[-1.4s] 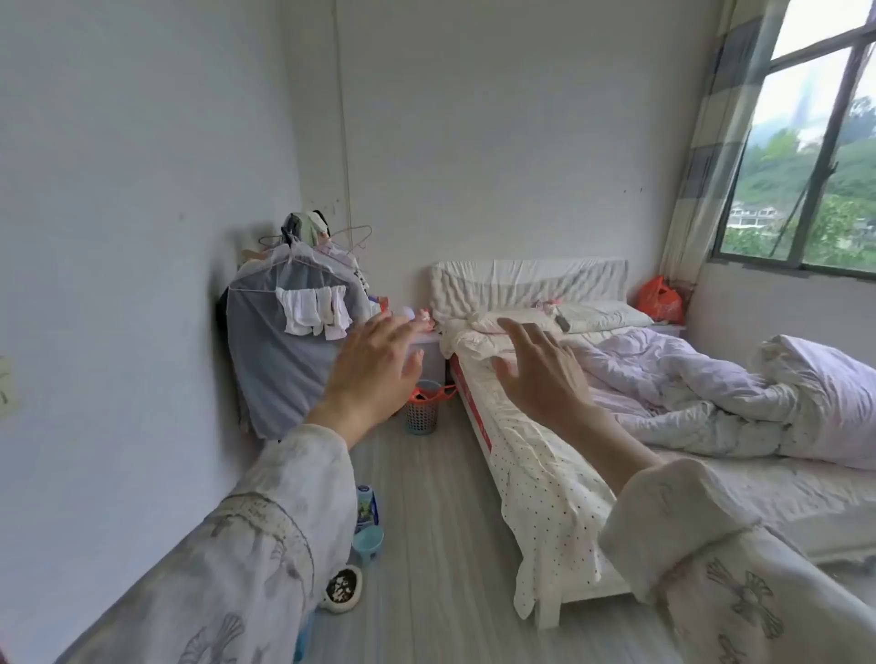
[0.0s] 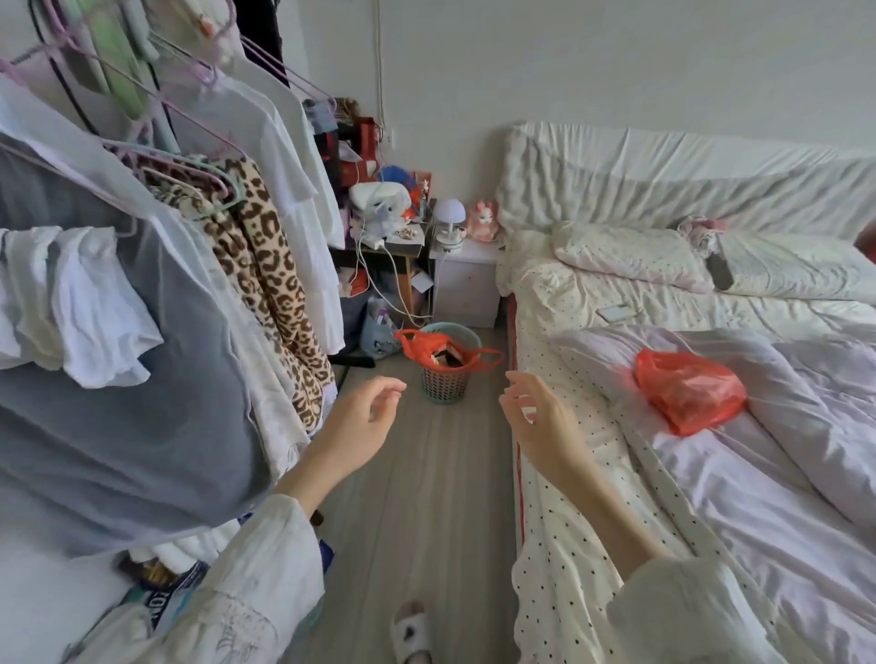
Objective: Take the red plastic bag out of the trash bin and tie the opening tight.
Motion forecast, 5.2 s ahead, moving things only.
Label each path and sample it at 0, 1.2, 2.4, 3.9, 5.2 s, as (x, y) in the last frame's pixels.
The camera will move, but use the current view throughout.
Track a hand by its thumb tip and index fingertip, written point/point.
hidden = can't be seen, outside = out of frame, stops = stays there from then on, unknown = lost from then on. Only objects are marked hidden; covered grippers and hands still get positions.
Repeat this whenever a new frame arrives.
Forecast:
red plastic trash bag: (442, 353) (442, 353) (444, 329) (450, 286) (439, 336)
left hand: (395, 395)/(409, 386) (428, 307)/(431, 310) (416, 328)/(418, 326) (449, 260)/(450, 262) (420, 307)/(421, 313)
right hand: (505, 394)/(501, 374) (484, 292)/(483, 300) (482, 329)/(477, 325) (474, 279)/(468, 284) (467, 310)/(465, 309)

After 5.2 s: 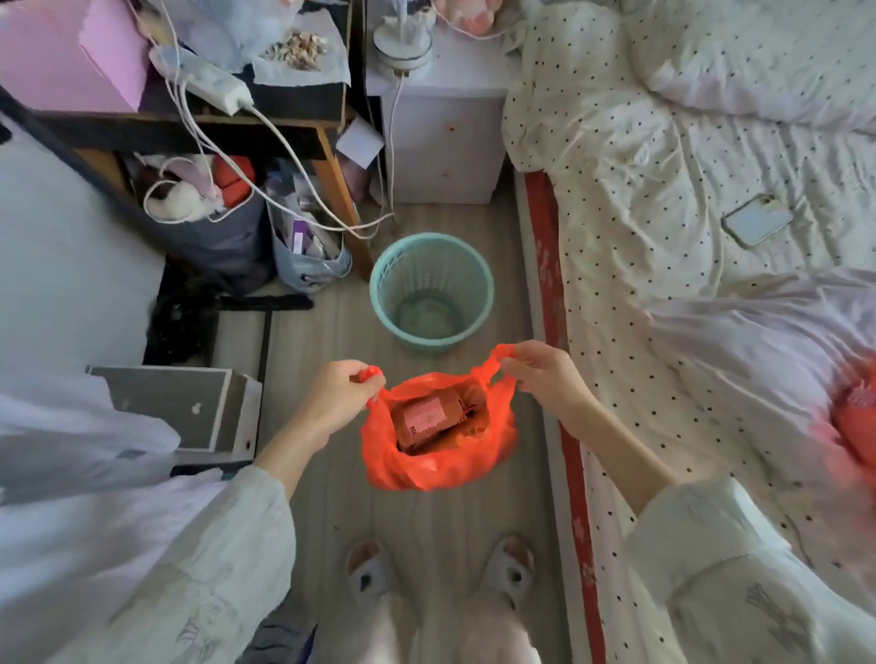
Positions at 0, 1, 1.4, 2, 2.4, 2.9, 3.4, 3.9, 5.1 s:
red plastic trash bag: (437, 431) (429, 435) (427, 446) (425, 437) (428, 437) (429, 442) (431, 447) (434, 449) (434, 460)
left hand: (379, 376)/(383, 388) (403, 369)/(395, 353) (381, 379)/(379, 389) (394, 403)/(384, 383) (371, 393)/(384, 404) (383, 393)/(391, 403) (399, 400)/(408, 407) (401, 398)/(413, 407) (432, 417)/(426, 432)
right hand: (502, 363)/(494, 355) (465, 368)/(463, 350) (465, 387)/(477, 376) (474, 378)/(465, 394) (479, 379)/(467, 393) (467, 387)/(461, 405) (462, 392)/(462, 410) (450, 407)/(445, 416) (449, 410)/(444, 424)

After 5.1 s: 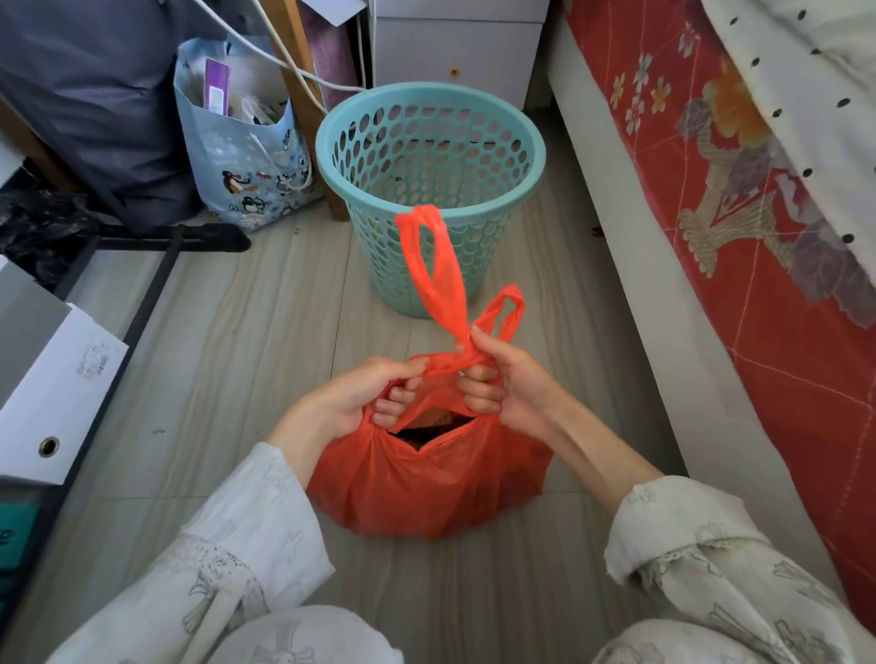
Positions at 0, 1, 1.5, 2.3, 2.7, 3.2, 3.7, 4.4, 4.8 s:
red plastic trash bag: (430, 465) (438, 444) (431, 437) (439, 447) (448, 453) (442, 445) (437, 444) (445, 458) (458, 466)
left hand: (427, 359)/(411, 385) (413, 342)/(424, 335) (351, 291)/(332, 277) (394, 411)/(347, 436) (378, 405)/(335, 439) (382, 382)/(377, 370) (332, 342)/(330, 347) (374, 355)/(387, 381) (393, 344)/(408, 371)
right hand: (468, 326)/(456, 351) (460, 326)/(464, 340) (493, 298)/(464, 304) (568, 333)/(556, 369) (598, 356)/(581, 395) (545, 361)/(539, 381) (515, 365)/(503, 364) (538, 359)/(529, 384) (495, 369)/(490, 394)

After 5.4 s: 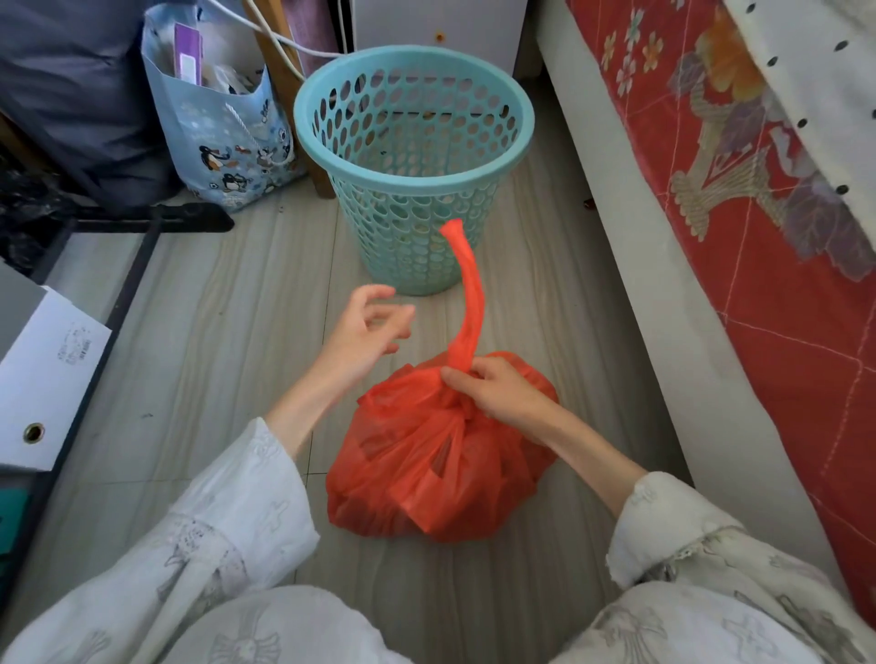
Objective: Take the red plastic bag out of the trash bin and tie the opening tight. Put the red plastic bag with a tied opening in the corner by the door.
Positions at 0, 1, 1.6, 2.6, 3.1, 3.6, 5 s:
red plastic trash bag: (438, 449) (434, 421) (441, 440) (443, 447) (442, 453) (456, 436) (461, 361)
left hand: (411, 307)/(400, 292) (341, 262)/(403, 308) (467, 401)/(467, 396) (451, 381)/(454, 403) (451, 389)/(454, 381) (461, 385)/(449, 400) (366, 372)/(402, 371)
right hand: (443, 369)/(448, 385) (481, 341)/(486, 370) (467, 386)/(473, 393) (475, 378)/(462, 371) (470, 380)/(461, 371) (526, 323)/(518, 337) (469, 346)/(447, 389)

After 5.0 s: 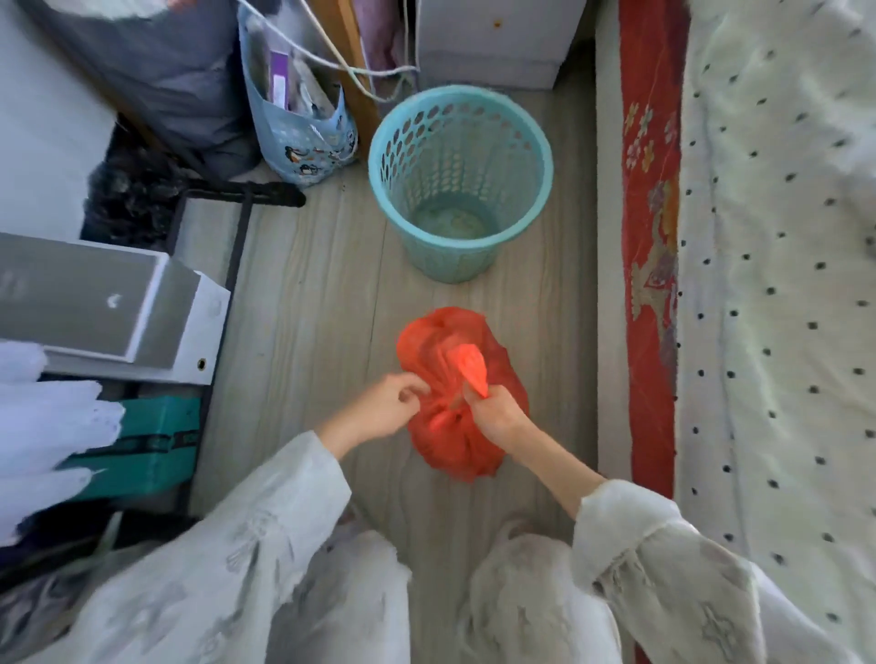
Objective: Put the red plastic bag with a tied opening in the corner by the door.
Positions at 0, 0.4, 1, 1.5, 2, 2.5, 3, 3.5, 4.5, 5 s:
red plastic trash bag: (458, 393) (433, 416) hidden hidden hidden hidden hidden hidden hidden hidden
left hand: (407, 398)/(426, 393) (267, 545)/(323, 501) unknown
right hand: (464, 387)/(449, 406) (462, 376)/(432, 418) unknown

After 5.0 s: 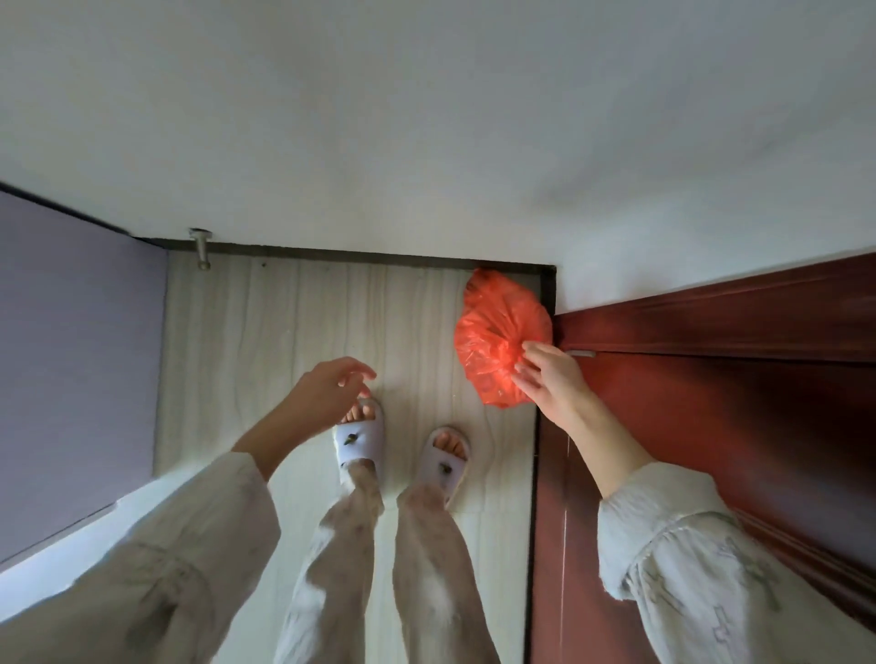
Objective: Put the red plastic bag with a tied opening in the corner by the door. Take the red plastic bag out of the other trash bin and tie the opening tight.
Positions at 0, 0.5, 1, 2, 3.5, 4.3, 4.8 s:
left hand: (358, 371)/(379, 375) outside unknown
right hand: (523, 347)/(518, 343) outside unknown

